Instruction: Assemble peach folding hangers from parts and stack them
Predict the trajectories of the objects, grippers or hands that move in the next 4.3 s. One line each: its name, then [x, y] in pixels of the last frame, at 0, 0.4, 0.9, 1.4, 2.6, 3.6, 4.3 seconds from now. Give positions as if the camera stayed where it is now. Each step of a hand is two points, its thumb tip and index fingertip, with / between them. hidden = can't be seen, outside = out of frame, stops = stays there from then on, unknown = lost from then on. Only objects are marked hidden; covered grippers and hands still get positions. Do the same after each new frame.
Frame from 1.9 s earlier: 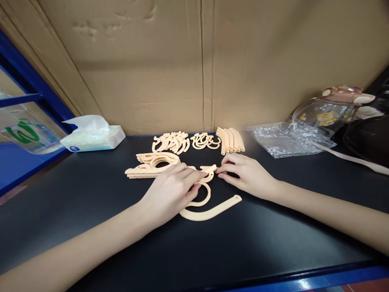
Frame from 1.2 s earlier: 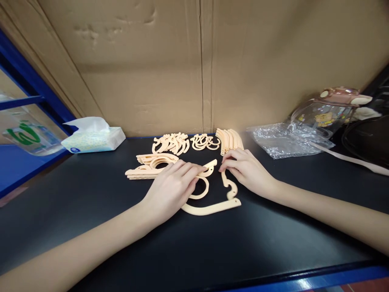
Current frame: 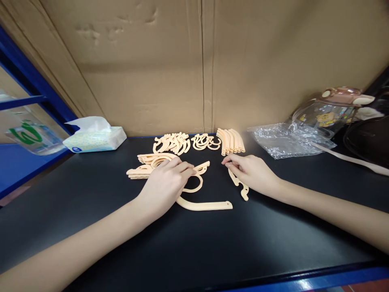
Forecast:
peach folding hanger: [188, 187] [195, 188] [198, 184] [198, 181] stops
small peach hooked hanger extension: [239, 182] [238, 181] [234, 180] [230, 169] [226, 173] stops
left hand: [190, 174]/[196, 173] [212, 210]/[213, 194] [209, 200]/[204, 202] [206, 193]/[202, 198] [205, 188]/[209, 189] [206, 187]/[211, 181] [207, 190]/[206, 193]
right hand: [229, 165]/[225, 166] [241, 188]/[235, 186] [238, 189]/[237, 191] [230, 172]/[230, 175] [219, 182]/[222, 181] [218, 178]/[234, 181] [218, 181]/[231, 182]

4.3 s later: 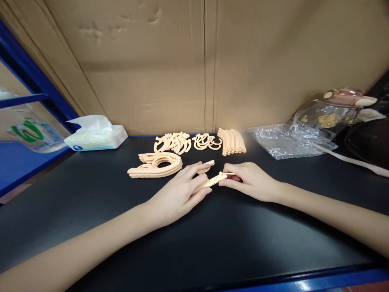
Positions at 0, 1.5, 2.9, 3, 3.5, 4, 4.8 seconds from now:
peach folding hanger: [199, 179] [200, 181] [201, 181] [201, 181] [200, 183] [199, 190] [201, 191]
small peach hooked hanger extension: [229, 174] [230, 176] [231, 182] [231, 182] [233, 186] [237, 191] [229, 191]
left hand: [208, 190]/[208, 193] [209, 192]/[203, 198] [207, 193]/[205, 197] [208, 193]/[206, 197] [209, 199]/[204, 193] [215, 217]/[209, 170] [216, 218]/[210, 165]
right hand: [219, 181]/[232, 182] [223, 181]/[235, 183] [222, 185]/[233, 186] [221, 184]/[234, 187] [232, 188]/[232, 191] [223, 226]/[237, 204] [223, 216]/[231, 209]

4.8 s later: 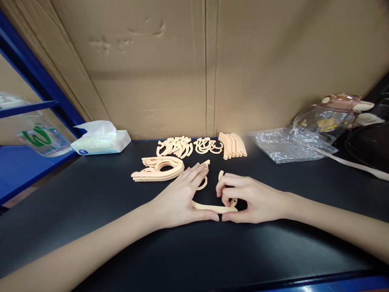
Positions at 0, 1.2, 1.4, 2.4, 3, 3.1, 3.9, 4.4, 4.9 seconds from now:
peach folding hanger: [204, 195] [211, 192] [212, 192] [214, 186] [212, 188] [212, 187] [215, 186] [216, 186] [220, 189]
small peach hooked hanger extension: [231, 195] [223, 194] [223, 193] [229, 190] [227, 195] [227, 195] hidden hidden hidden
right hand: [225, 219]/[234, 212] [227, 215]/[221, 205] [226, 211]/[220, 202] [221, 201]/[225, 190] [221, 204]/[218, 187] [220, 205]/[219, 187] [221, 202]/[224, 195] [223, 194]/[227, 183] [226, 177]/[232, 179]

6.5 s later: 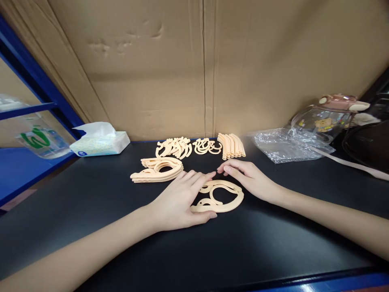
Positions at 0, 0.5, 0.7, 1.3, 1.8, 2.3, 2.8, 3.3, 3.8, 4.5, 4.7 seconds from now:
peach folding hanger: [215, 196] [210, 183] [210, 183] [210, 185] [211, 186] [210, 184] [208, 184] [208, 187] [168, 154] [160, 163] [160, 163]
left hand: [215, 215]/[217, 176] [209, 198]/[211, 167] [209, 199]/[210, 168] [210, 203]/[212, 166] [210, 205]/[212, 169] [208, 199]/[210, 167] [209, 200]/[208, 166] [206, 201]/[214, 170] [169, 165]/[169, 136] [160, 171]/[162, 150] [161, 173]/[163, 151]
right hand: [224, 167]/[218, 173] [221, 175]/[229, 183] [221, 174]/[228, 183] [220, 176]/[228, 182] [221, 178]/[230, 184] [222, 172]/[224, 180] [222, 175]/[217, 177] [224, 170]/[218, 179] [219, 191]/[211, 172] stops

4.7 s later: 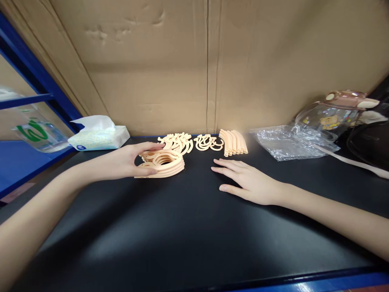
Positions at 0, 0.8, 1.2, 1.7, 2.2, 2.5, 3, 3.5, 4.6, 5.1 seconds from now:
left hand: [162, 169]/[164, 146] [160, 171]/[165, 146] [153, 175]/[161, 145] [149, 174]/[159, 144] [149, 174]/[159, 145] [150, 175]/[158, 147] [149, 175]/[156, 151] [150, 175]/[157, 151] [151, 173]/[156, 151] [151, 174]/[157, 147]

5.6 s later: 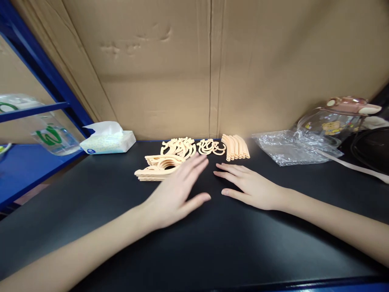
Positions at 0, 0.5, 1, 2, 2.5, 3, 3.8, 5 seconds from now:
pair of curved peach hanger arms: [244, 146] [244, 146] [244, 146] [244, 139] [227, 182] [226, 181] [226, 181] [222, 186]
left hand: [207, 195]/[209, 161] [213, 210]/[216, 178] [212, 207]/[214, 178] [211, 211]/[213, 180] [221, 191]/[219, 173] [218, 188]/[216, 180] [219, 188]/[215, 177] [218, 190]/[214, 185]
right hand: [224, 194]/[215, 173] [238, 157]/[231, 154] [243, 139]/[250, 142] [240, 137]/[245, 134] [234, 184]/[226, 182] [233, 186]/[227, 181] [235, 186]/[229, 180] [220, 145]/[222, 147]

